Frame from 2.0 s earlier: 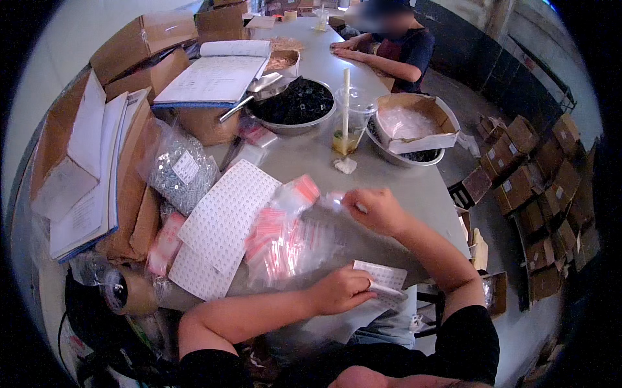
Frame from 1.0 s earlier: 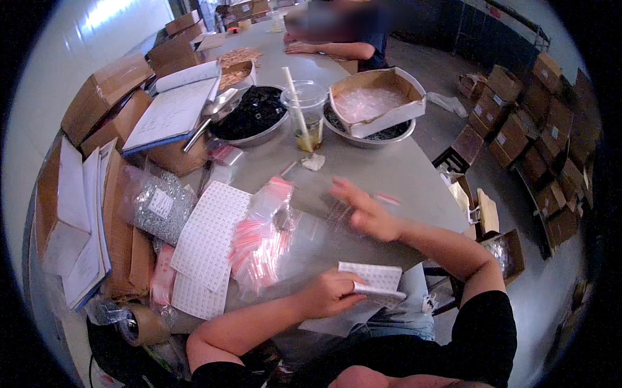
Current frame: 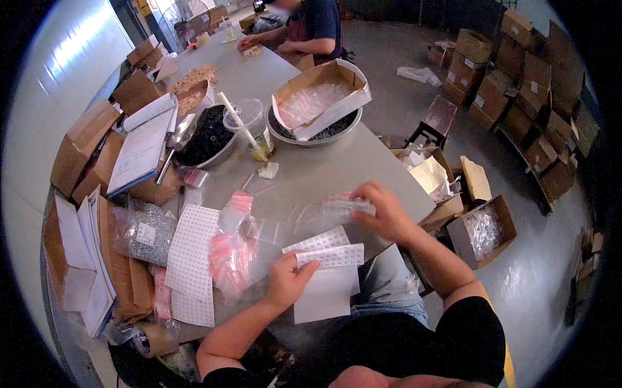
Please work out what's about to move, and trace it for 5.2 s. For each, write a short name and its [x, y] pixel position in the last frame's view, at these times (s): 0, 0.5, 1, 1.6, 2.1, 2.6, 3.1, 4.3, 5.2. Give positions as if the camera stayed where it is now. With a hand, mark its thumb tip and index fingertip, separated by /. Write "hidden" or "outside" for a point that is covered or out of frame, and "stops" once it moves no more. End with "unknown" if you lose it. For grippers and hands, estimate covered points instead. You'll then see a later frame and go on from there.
folded white sticker sheet: [328, 262] [349, 259] [346, 263] [344, 260] [351, 259] [352, 258] [352, 258] [358, 268] [361, 263]
bunch of small clear zip bags: [345, 208] [345, 208] [345, 208] [345, 208] [339, 208] [335, 211] [332, 210] [363, 205] [350, 205]
left hand: [315, 263]/[312, 257] [340, 262]/[336, 255] [336, 269]/[332, 263] [343, 265]/[337, 260] [347, 262]/[340, 260] [347, 260]/[339, 259] [346, 264]/[338, 263] [348, 278]/[346, 271] [352, 268]/[346, 263]
right hand: [352, 225]/[350, 201] [364, 267]/[362, 247] [361, 263]/[366, 255] [371, 247]/[371, 242] [363, 212]/[360, 204] [354, 211]/[350, 200] [345, 211]/[344, 202] [370, 247]/[373, 243] [369, 202]/[363, 193]

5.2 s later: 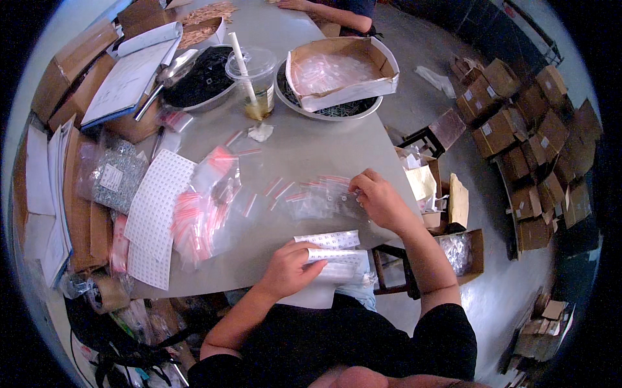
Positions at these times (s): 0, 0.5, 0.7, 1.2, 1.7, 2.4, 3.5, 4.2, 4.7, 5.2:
folded white sticker sheet: [334, 260] [333, 258] [333, 258] [333, 257] [333, 255] [329, 253] [311, 279] [322, 251] [320, 251] [317, 247]
bunch of small clear zip bags: [340, 195] [339, 193] [336, 192] [335, 189] [343, 186] [351, 180] hidden hidden hidden hidden
left hand: [323, 263]/[319, 256] [325, 264]/[321, 257] [326, 264]/[321, 256] [326, 263]/[321, 256] [325, 259]/[322, 250] [322, 257]/[319, 249] [323, 249]/[322, 239] [317, 245]/[318, 236] [318, 251]/[318, 242] [315, 252]/[316, 243]
right hand: [360, 197]/[356, 186] [352, 190]/[353, 180] [348, 185]/[348, 177] [342, 182]/[351, 163] [349, 194]/[356, 184] [356, 182]/[364, 177] [269, 233]/[255, 214] [229, 380]/[213, 355] [330, 253]/[338, 236] [332, 247]/[334, 239]

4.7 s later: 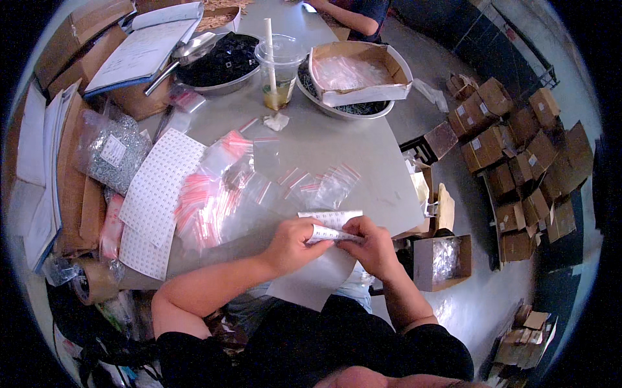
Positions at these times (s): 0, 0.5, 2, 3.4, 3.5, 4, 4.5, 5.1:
bunch of small clear zip bags: [340, 181] [340, 181] [340, 182] [357, 181] [357, 181] [350, 181] [350, 184] [358, 181]
left hand: [330, 242]/[330, 233] [327, 242]/[328, 234] [331, 245]/[323, 241] [329, 256]/[331, 247] [330, 255]/[329, 247] stops
right hand: [339, 245]/[347, 229] [343, 239]/[346, 231] [351, 182]/[352, 173] [343, 225]/[346, 218] [344, 227]/[345, 221] [360, 177]/[361, 167] [356, 177]/[358, 169] [358, 180]/[369, 164]

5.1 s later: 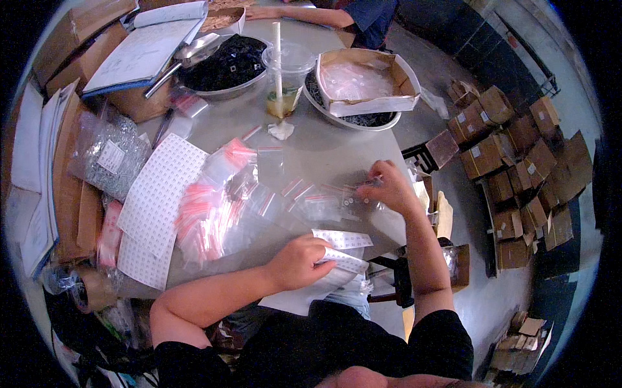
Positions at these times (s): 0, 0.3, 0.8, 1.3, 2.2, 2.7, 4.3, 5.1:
folded white sticker sheet: [342, 262] [342, 263] [341, 261] [342, 258] [338, 261] [341, 262] [328, 253] [340, 260]
bunch of small clear zip bags: [362, 193] [357, 199] [379, 102] hidden hidden hidden hidden hidden
bunch of small clear zip bags: hidden [324, 203] [324, 203] [324, 203] [324, 203] [330, 199] [343, 193] [346, 189]
right hand: [361, 192]/[372, 176] [354, 221]/[359, 193] [374, 106]/[383, 94] [338, 201]/[331, 191] [338, 245]/[336, 237] [344, 197]/[344, 184] [338, 251]/[339, 245] [362, 178]/[363, 165]

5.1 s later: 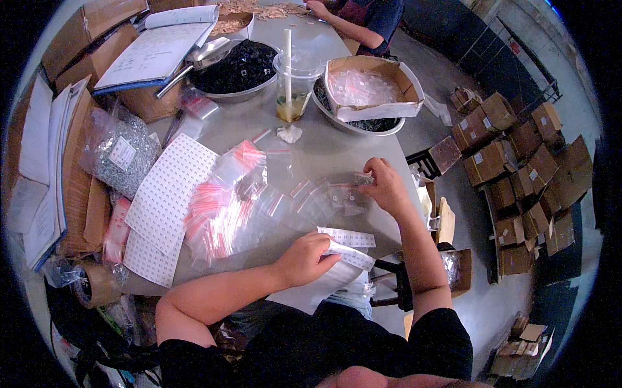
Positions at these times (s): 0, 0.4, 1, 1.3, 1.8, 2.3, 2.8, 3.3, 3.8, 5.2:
bunch of small clear zip bags: [353, 192] [345, 195] [349, 190] [350, 193] [378, 81] hidden hidden hidden hidden hidden
small clear zip bag: hidden hidden hidden hidden [326, 201] [326, 201] [326, 201] [326, 201] [326, 201] [331, 171]
left hand: [338, 257]/[325, 254] [339, 259]/[327, 255] [339, 259]/[329, 254] [339, 263]/[334, 253] [340, 260]/[333, 254] [340, 257]/[335, 250] [336, 262]/[336, 255] [343, 271]/[336, 263] stops
right hand: [368, 182]/[369, 169] [354, 187]/[355, 178] [354, 193]/[362, 178] [353, 209]/[358, 187] [374, 88]/[381, 80] [339, 249]/[337, 236] [338, 257]/[343, 248] [334, 239]/[335, 233] [338, 235]/[339, 227] [333, 172]/[335, 165]

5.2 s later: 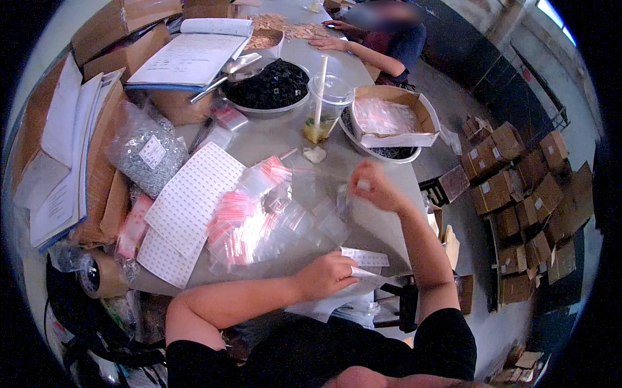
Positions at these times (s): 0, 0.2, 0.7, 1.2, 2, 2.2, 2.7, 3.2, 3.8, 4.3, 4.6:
folded white sticker sheet: [362, 273] [360, 277] [348, 265] [350, 270] [326, 283] [322, 282] [317, 277] [321, 277] stops
small clear zip bag: [350, 192] [393, 113] hidden hidden hidden hidden hidden hidden hidden hidden hidden
small clear zip bag: [329, 222] [329, 222] [329, 222] [329, 222] [329, 222] [329, 222] [329, 222] [326, 217] [334, 210] [333, 212] [343, 207]
left hand: [355, 284]/[352, 276] [355, 282]/[351, 275] [351, 262]/[350, 257] [333, 269]/[333, 265] [313, 283]/[312, 276] [310, 281]/[310, 274] [308, 278]/[305, 273] [315, 280]/[311, 274] [313, 281]/[307, 276] [312, 280]/[309, 276] [311, 285]/[312, 278]
right hand: [352, 194]/[354, 187] [391, 116]/[398, 110] [357, 272]/[362, 251] [363, 276]/[372, 258] [349, 283]/[353, 274] [347, 277]/[347, 268] [342, 278]/[341, 272] [331, 213]/[328, 205] [336, 210]/[338, 201] [322, 227]/[326, 212] [339, 262]/[340, 249]

